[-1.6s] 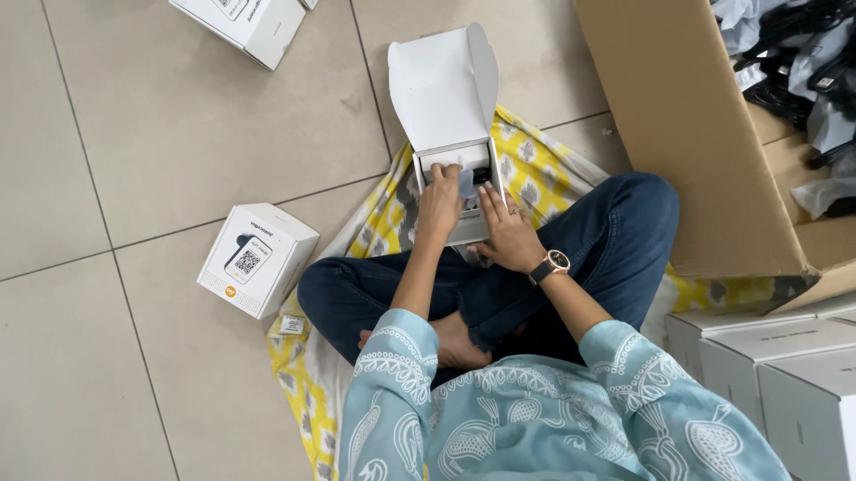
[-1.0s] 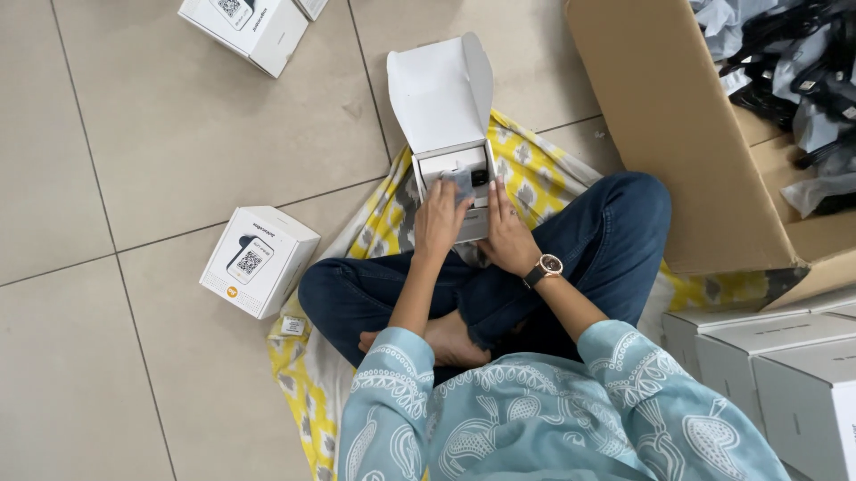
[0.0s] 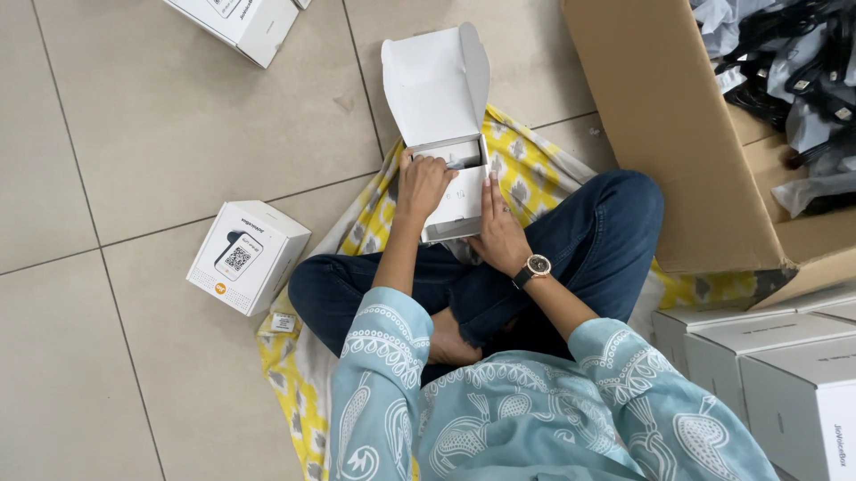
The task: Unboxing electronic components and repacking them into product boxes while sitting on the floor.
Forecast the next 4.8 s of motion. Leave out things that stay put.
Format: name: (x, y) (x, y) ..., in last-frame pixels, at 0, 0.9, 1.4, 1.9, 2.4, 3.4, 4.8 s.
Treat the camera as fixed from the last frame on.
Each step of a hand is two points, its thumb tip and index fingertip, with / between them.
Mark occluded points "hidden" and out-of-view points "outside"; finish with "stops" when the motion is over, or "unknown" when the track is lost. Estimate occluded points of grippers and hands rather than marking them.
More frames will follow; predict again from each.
white JioVoiceBox product box: (448, 176) (448, 176) (453, 177) (456, 188) (469, 189) (461, 193) (461, 187)
left hand: (455, 173)/(442, 175) (441, 191)/(447, 158) (450, 146)/(417, 120) (444, 203)/(416, 179) (447, 222)/(438, 204) (452, 217)/(417, 199) (467, 236)/(429, 218)
right hand: (464, 241)/(490, 179) (469, 245)/(480, 185) (476, 243)/(475, 190) (470, 242)/(485, 190) (500, 214)/(500, 206) (484, 205)/(500, 170) (474, 236)/(495, 200)

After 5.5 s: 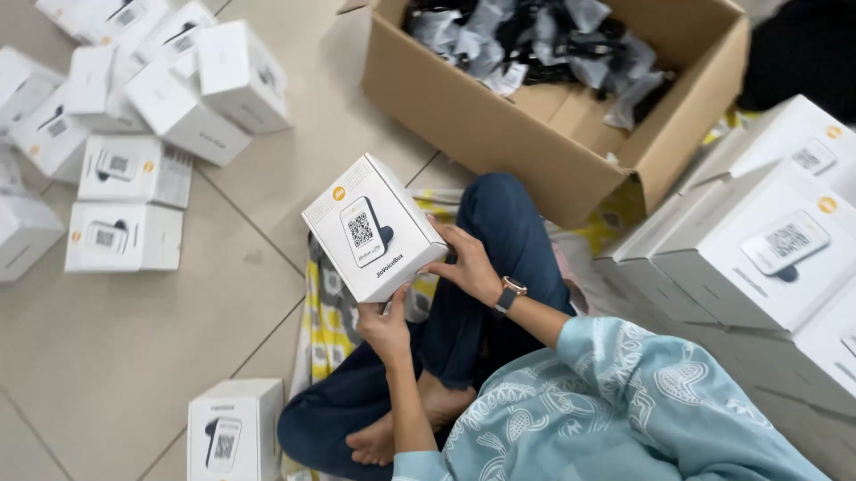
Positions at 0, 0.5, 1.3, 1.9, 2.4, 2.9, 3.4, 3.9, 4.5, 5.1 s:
white JioVoiceBox product box: (374, 227) (850, 229) hidden hidden hidden hidden hidden hidden hidden hidden
white JioVoiceBox product box: (234, 432) (234, 432) (232, 430) (237, 359) (369, 259) (367, 263) (376, 268) (357, 263) (366, 294) (349, 275)
left hand: (405, 284)/(383, 279) (722, 288)/(715, 233) (234, 448)/(200, 479) (227, 423)/(208, 429) (336, 308)/(324, 311) (360, 313)/(354, 312) (383, 335)/(390, 332) (357, 333)/(369, 322) (368, 366)/(387, 362) (365, 289)/(334, 269)
right hand: (428, 273)/(433, 222) (767, 316)/(840, 310) (301, 372)/(289, 346) (274, 386)/(269, 345) (401, 293)/(415, 259) (389, 267)/(393, 270) (384, 262)/(382, 249) (432, 351)/(430, 354) (399, 330)/(396, 324) (384, 338)/(371, 304)

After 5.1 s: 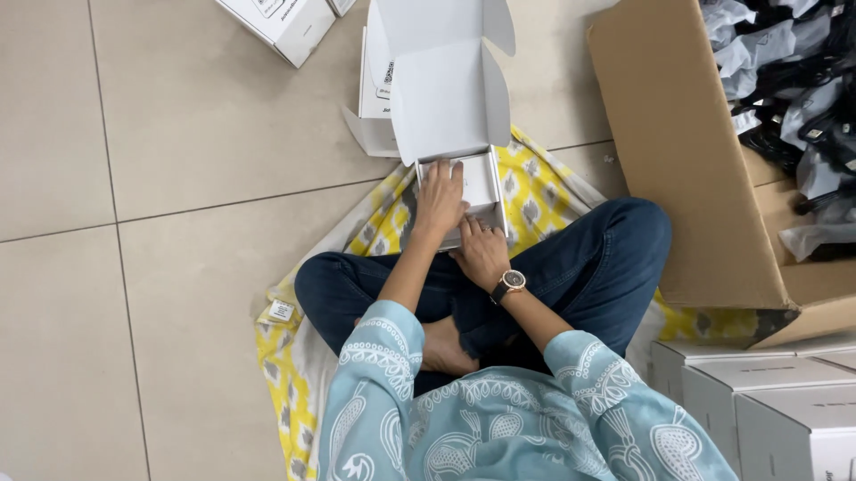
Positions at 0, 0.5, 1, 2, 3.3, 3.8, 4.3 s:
left hand: (468, 203)/(456, 165) (453, 205)/(454, 200) (458, 220)/(460, 217) (760, 236)/(762, 202) (736, 236)/(749, 198) stops
right hand: (452, 256)/(463, 220) (455, 253)/(460, 228) (455, 251)/(463, 247) (850, 122)/outside (733, 139)/(753, 127) (779, 172)/(813, 157) (808, 147)/(833, 155)

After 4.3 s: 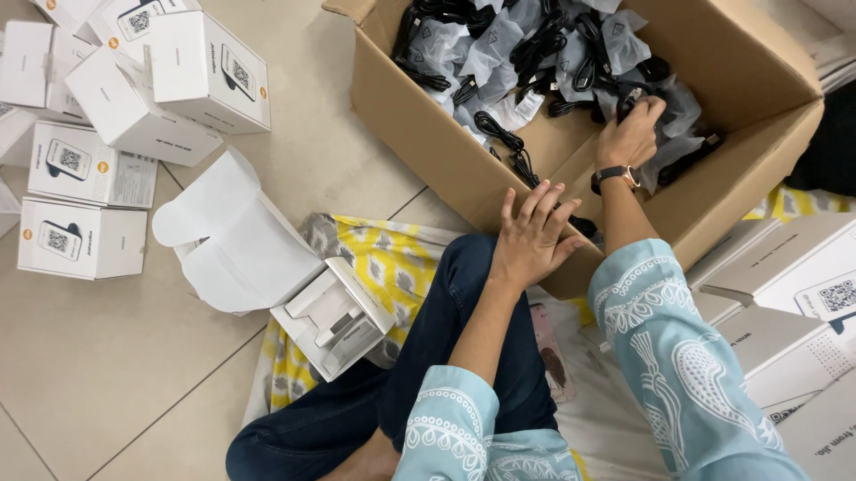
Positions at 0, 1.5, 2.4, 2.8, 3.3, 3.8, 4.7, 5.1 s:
black charger with cable in plastic sleeve: (631, 104) (344, 379) (342, 407) (346, 399) (348, 401) (340, 400) (298, 390) (325, 356)
left hand: (585, 240)/(575, 200) (328, 395)/(353, 390) (362, 414)/(359, 412) (361, 410)/(355, 407) (380, 395)/(318, 371) (375, 388)/(323, 369) (336, 380)/(300, 375) (346, 336)/(329, 317)
right hand: (616, 107)/(638, 104) (359, 387)/(364, 378) (351, 399)/(337, 391) (363, 372)/(367, 381) (375, 392)/(390, 364) (359, 387)/(376, 354) (353, 341)/(343, 316) (362, 351)/(356, 309)

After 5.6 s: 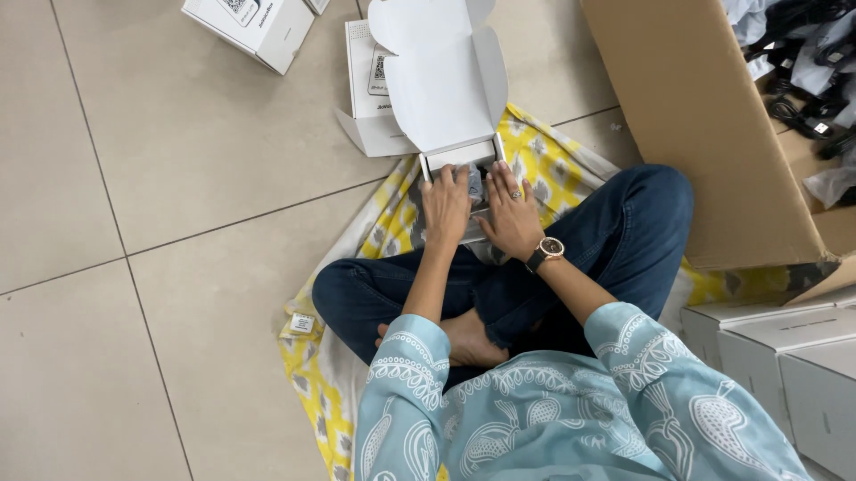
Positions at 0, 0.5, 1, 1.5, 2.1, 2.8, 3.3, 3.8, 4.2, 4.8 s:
white JioVoiceBox product box: (463, 176) (460, 174) (459, 181) (460, 185) (457, 184) (459, 181) (480, 194) (477, 199) (467, 199) (466, 191)
left hand: (470, 195)/(463, 164) (468, 192)/(451, 161) (471, 204)/(465, 206) (464, 176)/(453, 172) (457, 198)/(465, 171) (442, 145)/(405, 120) (465, 228)/(455, 215) (463, 226)/(435, 199) (401, 234)/(398, 222) (477, 225)/(431, 204)
right hand: (477, 219)/(491, 173) (476, 224)/(491, 170) (474, 222)/(506, 166) (472, 222)/(506, 168) (487, 227)/(505, 168) (482, 223)/(501, 169) (510, 204)/(523, 183) (504, 224)/(501, 214) (537, 253)/(520, 229) (488, 214)/(509, 191)

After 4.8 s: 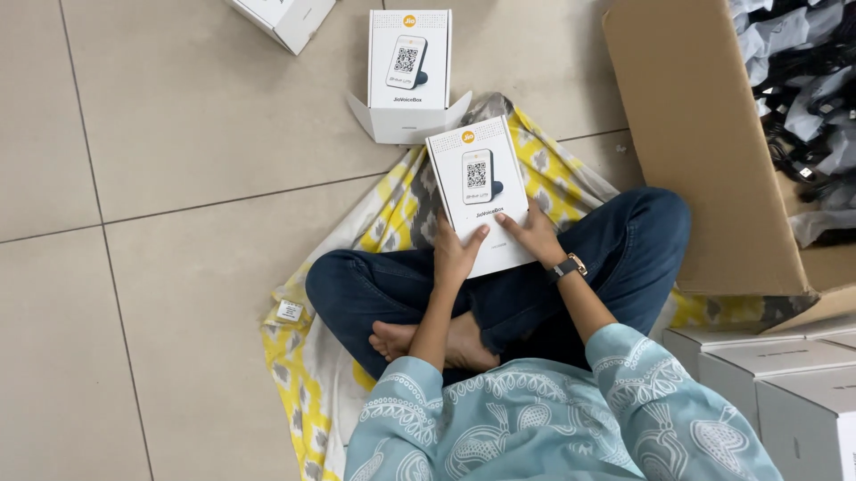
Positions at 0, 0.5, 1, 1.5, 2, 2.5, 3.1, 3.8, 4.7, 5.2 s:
white JioVoiceBox product box: (479, 191) (473, 187) (468, 174) (465, 177) outside outside outside hidden hidden hidden
white JioVoiceBox product box: (408, 75) (408, 75) (408, 75) (408, 75) (408, 75) (408, 75) (408, 75) (408, 75) (419, 110) (448, 156)
left hand: (489, 226)/(443, 201) (491, 247)/(454, 219) (477, 227)/(442, 209) (436, 216)/(431, 214) (718, 236)/(681, 174) outside outside (466, 226)/(461, 220) (389, 164)/(391, 160) (430, 218)/(425, 199)
right hand: (499, 216)/(520, 196) (488, 229)/(508, 198) (488, 227)/(514, 199) (497, 206)/(510, 195) (855, 300)/outside outside outside (572, 258)/(570, 230) (438, 125)/(450, 121) (480, 189)/(493, 170)

